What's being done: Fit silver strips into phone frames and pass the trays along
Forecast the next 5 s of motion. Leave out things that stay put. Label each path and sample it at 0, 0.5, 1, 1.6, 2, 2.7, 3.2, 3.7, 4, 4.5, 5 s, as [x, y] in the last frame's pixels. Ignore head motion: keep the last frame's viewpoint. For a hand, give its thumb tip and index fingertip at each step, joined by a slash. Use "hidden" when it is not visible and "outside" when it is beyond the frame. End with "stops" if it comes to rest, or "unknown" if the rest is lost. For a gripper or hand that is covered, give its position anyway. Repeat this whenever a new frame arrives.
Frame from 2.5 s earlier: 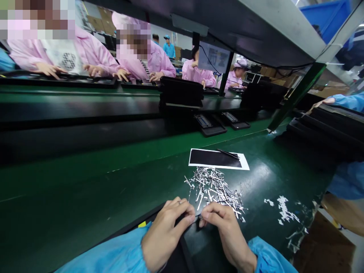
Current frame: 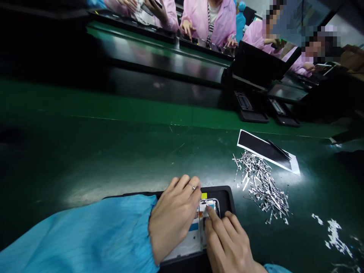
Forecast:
left hand: [195, 198]/[199, 203] [195, 198]/[200, 198] [194, 198]/[200, 198] [196, 198]/[199, 202] [194, 200]/[199, 203] [192, 201]/[200, 206] [191, 202]/[203, 207] [197, 198]/[206, 199] [196, 199]/[204, 202] [194, 201]/[206, 207] [199, 196]/[206, 209]
right hand: [217, 237]/[204, 223] [214, 234]/[202, 223] [214, 232]/[202, 219] [215, 230]/[201, 219] [214, 232]/[201, 220] [213, 234]/[201, 221] [215, 223]/[207, 225] [213, 226]/[204, 227] [215, 227]/[202, 224] [220, 228]/[208, 220] [219, 227]/[207, 220]

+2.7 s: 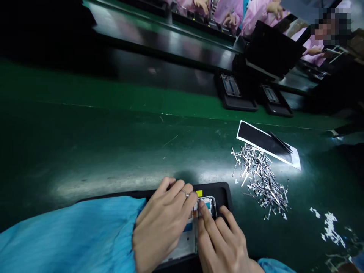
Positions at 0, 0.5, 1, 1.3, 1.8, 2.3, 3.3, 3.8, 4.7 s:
left hand: [186, 202]/[195, 206] [185, 203]/[199, 206] [191, 199]/[202, 198] [190, 201]/[199, 201] [188, 201]/[201, 207] [193, 197]/[201, 210] [195, 197]/[201, 205] [195, 196]/[200, 204] [191, 198]/[200, 206]
right hand: [209, 238]/[196, 221] [211, 226]/[202, 227] [209, 229]/[199, 228] [211, 232]/[197, 226] [216, 232]/[203, 221] [215, 230]/[202, 220] [213, 235]/[200, 229] [212, 238]/[200, 230] [210, 232]/[199, 223]

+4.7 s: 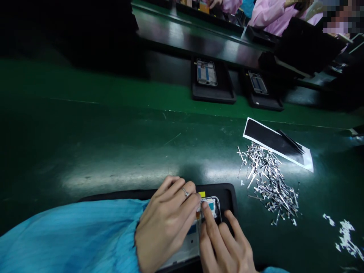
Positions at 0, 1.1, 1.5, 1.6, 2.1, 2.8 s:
left hand: [194, 200]/[202, 208] [188, 203]/[198, 211] [183, 196]/[187, 210] [183, 196]/[185, 205] [182, 195]/[181, 190] [154, 196]/[160, 182]

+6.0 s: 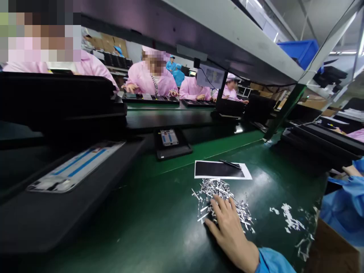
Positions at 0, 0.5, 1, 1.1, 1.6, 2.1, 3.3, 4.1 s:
thin silver strip: hidden hidden [218, 212] [212, 213] [219, 214] [215, 217] [213, 212] [216, 220]
right hand: [210, 216]/[209, 203] [220, 211]/[214, 219] [225, 201]/[225, 211] [223, 205]/[224, 214] [224, 209]/[218, 208] [218, 217]/[219, 229] [218, 214]/[217, 211] [221, 216]/[219, 219]

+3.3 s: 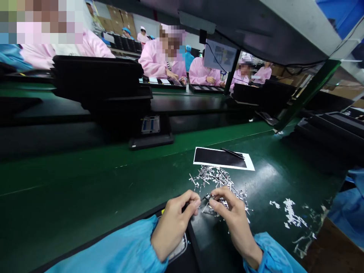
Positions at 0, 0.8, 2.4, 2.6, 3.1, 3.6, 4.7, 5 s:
thin silver strip: [205, 199] [207, 208] [162, 221] [149, 229] [137, 232] [151, 220] [164, 216] [164, 216]
left hand: [201, 197]/[198, 211] [208, 205]/[200, 218] [158, 220]/[161, 236] [148, 223]/[147, 237] [145, 216]/[144, 225] [148, 214]/[150, 229] [158, 213]/[162, 223] [157, 212]/[162, 222]
right hand: [210, 202]/[209, 198] [213, 204]/[211, 207] [264, 200]/[263, 202] [286, 212]/[284, 210] outside unknown

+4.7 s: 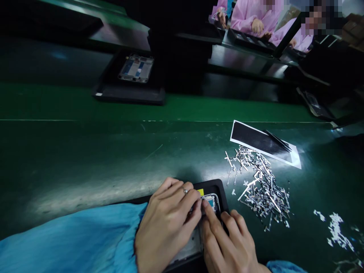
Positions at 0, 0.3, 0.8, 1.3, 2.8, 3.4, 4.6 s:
thin silver strip: [202, 199] [202, 199] [202, 198] [200, 198] [197, 199] [197, 198] [192, 200]
left hand: [200, 197]/[201, 207] [199, 195]/[200, 205] [199, 196]/[201, 205] [192, 197]/[200, 206] [181, 202]/[198, 204] [174, 203]/[195, 198] [179, 196]/[180, 192]
right hand: [214, 237]/[201, 223] [214, 236]/[202, 223] [215, 235]/[202, 223] [211, 236]/[200, 222] [210, 236]/[197, 221] [208, 237]/[197, 220] [196, 236]/[189, 230]

